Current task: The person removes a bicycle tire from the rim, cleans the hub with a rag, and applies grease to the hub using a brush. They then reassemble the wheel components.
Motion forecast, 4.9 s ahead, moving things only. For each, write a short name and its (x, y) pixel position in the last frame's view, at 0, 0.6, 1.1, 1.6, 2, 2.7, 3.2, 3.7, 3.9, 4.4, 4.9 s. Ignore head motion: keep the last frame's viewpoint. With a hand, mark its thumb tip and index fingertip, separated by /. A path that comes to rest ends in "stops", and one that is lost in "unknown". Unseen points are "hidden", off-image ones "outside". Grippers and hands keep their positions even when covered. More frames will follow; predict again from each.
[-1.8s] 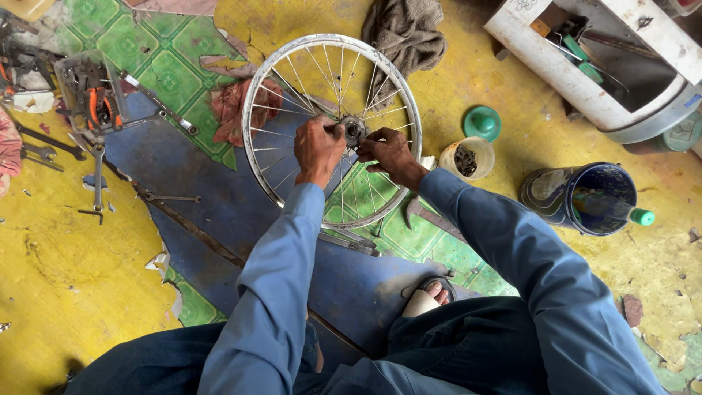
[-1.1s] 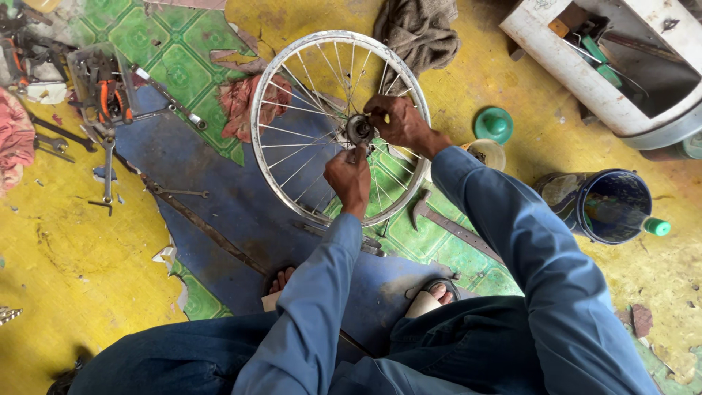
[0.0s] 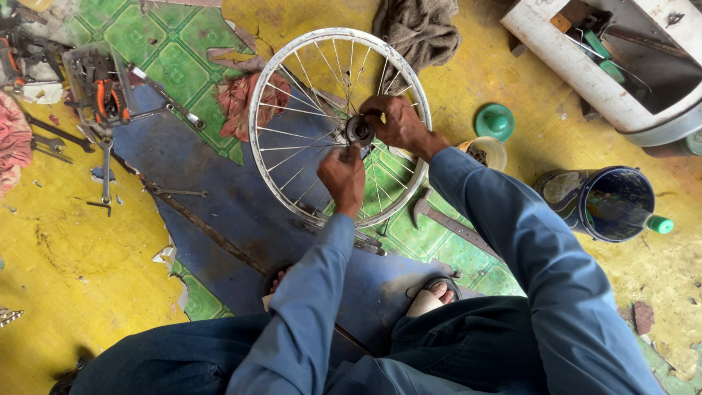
left hand: (356, 142)/(354, 152) (353, 123)/(345, 121) (360, 141)/(357, 154) (351, 122)/(342, 118) (351, 134)/(342, 133) (351, 120)/(340, 117) (357, 141)/(354, 158) (351, 122)/(338, 122) (353, 127)/(343, 125) (363, 145)/(357, 162) (355, 126)/(345, 124)
right hand: (368, 114)/(361, 111) (369, 142)/(368, 146) (363, 116)/(359, 113) (372, 139)/(372, 141) (371, 132)/(370, 130) (370, 140)/(368, 146) (368, 120)/(361, 115) (371, 141)/(370, 143) (368, 143)/(368, 142) (359, 112)/(357, 98) (371, 137)/(371, 140)

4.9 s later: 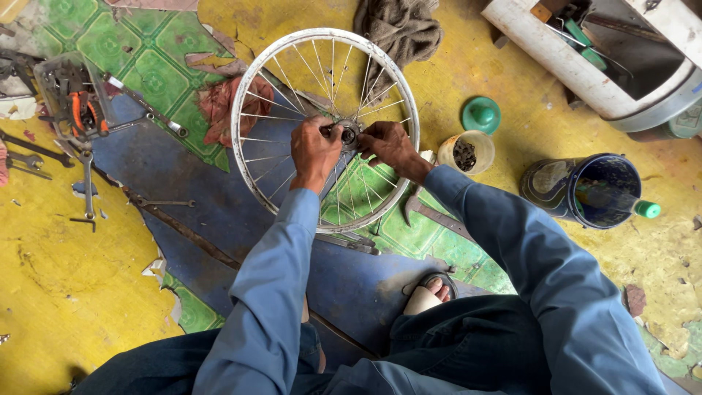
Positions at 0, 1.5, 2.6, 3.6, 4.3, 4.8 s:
left hand: (341, 126)/(331, 124) (337, 136)/(331, 146) (335, 123)/(327, 131) (334, 133)/(326, 140) (346, 133)/(333, 134) (336, 125)/(322, 121)
right hand: (359, 136)/(358, 139) (359, 115)/(360, 113) (361, 114)/(350, 118) (362, 118)/(357, 115) (355, 125)/(350, 118) (360, 130)/(358, 132)

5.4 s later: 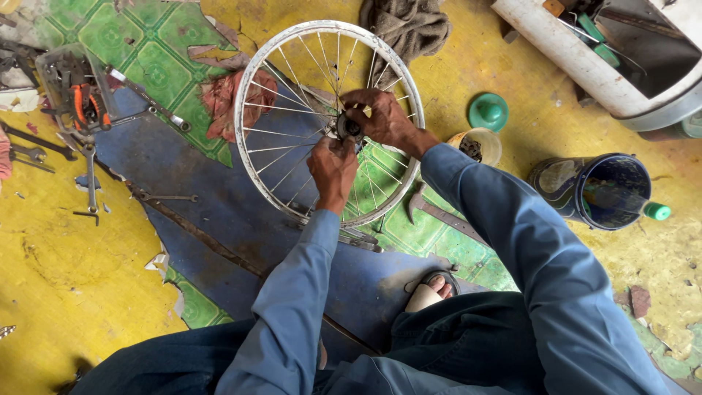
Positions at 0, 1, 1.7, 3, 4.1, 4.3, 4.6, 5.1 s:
dark metal freewheel sprocket: (350, 125) (350, 130) (350, 131) (343, 137) (343, 139) (345, 138) (343, 142) (340, 143)
left hand: (352, 139)/(342, 144) (334, 132)/(328, 127) (350, 141)/(334, 143) (326, 135)/(324, 135) (337, 141)/(326, 137) (341, 147)/(329, 150) (335, 147)/(323, 153) (332, 146)/(322, 146)
right hand: (350, 109)/(342, 97) (349, 150)/(357, 111) (355, 124)/(347, 113) (345, 149)/(349, 135) (354, 152)/(356, 147) (360, 140)/(360, 131) (357, 143)/(362, 129) (350, 146)/(350, 134)

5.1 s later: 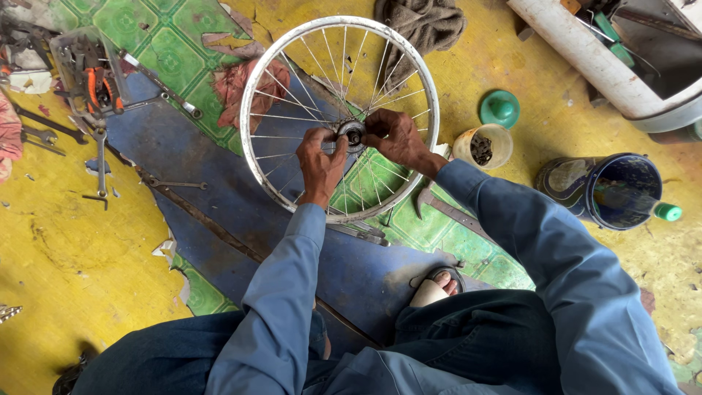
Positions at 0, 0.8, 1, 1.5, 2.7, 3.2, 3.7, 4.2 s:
right hand: (362, 138)/(362, 126) (364, 143)/(368, 136) (360, 134)/(358, 125) (366, 136)/(375, 124) (363, 141)/(368, 139) (367, 134)/(368, 130) (367, 116)/(364, 110) (368, 137)/(372, 134)

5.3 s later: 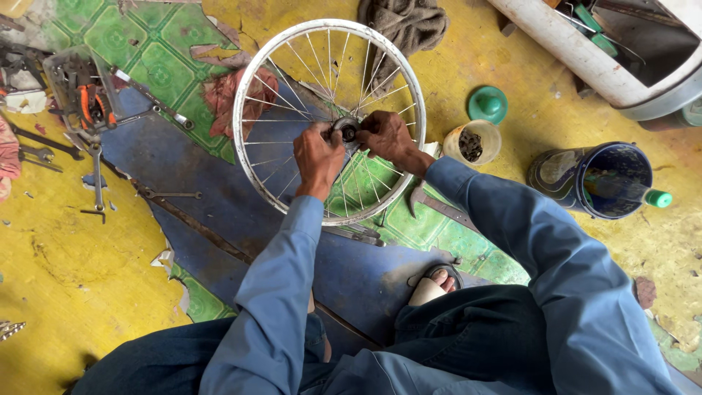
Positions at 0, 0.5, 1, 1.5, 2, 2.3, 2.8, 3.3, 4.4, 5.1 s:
left hand: (339, 132)/(330, 129) (347, 144)/(346, 150) (343, 127)/(327, 118) (346, 119)/(335, 115) (344, 140)/(344, 144) (337, 137)/(331, 139) (342, 124)/(336, 117) (338, 132)/(331, 124) (348, 153)/(337, 152) (347, 139)/(338, 134)
right hand: (356, 132)/(359, 129) (344, 125)/(342, 122) (358, 138)/(362, 133) (352, 133)/(356, 129) (353, 125)/(338, 119) (351, 123)/(334, 104) (356, 135)/(357, 138) (354, 139)/(357, 137) (347, 129)/(330, 115) (369, 135)/(362, 124)

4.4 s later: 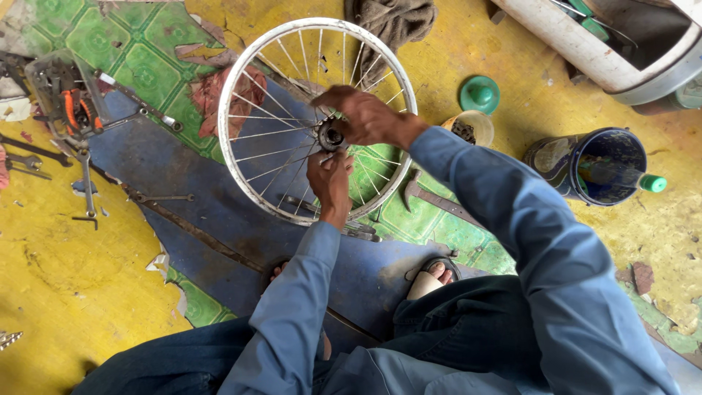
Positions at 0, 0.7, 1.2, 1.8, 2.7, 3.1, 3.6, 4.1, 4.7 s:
white spoked bicycle wheel: (318, 122) (318, 122) (315, 118) (317, 120) (365, 86) (393, 85) (383, 87) (354, 86) (353, 87)
dark metal freewheel sprocket: (332, 135) (343, 136) (489, 126) (460, 134) (460, 134) hidden hidden hidden hidden
green domed lid: (478, 95) (478, 95) (478, 95) (478, 95) (492, 119) (470, 130) (465, 133) (506, 97) (508, 98)
small translucent plastic jar: (468, 131) (468, 131) (468, 131) (468, 131) (468, 131) (468, 131) (464, 135) (503, 99) (504, 99)
left hand: (340, 149)/(329, 149) (337, 135)/(328, 130) (254, 113)/(224, 108) (249, 123)/(219, 117) (339, 86)/(296, 53) (390, 93)/(340, 46) (370, 96)/(315, 51) (314, 95)/(262, 59) (300, 97)/(256, 56)
right hand: (336, 124)/(318, 111) (360, 130)/(351, 119) (488, 132)/(498, 124) (493, 103)/(500, 88) (493, 125)/(501, 107) (450, 154)/(470, 114) (449, 155)/(459, 116) (475, 110)/(509, 75) (478, 105)/(513, 75)

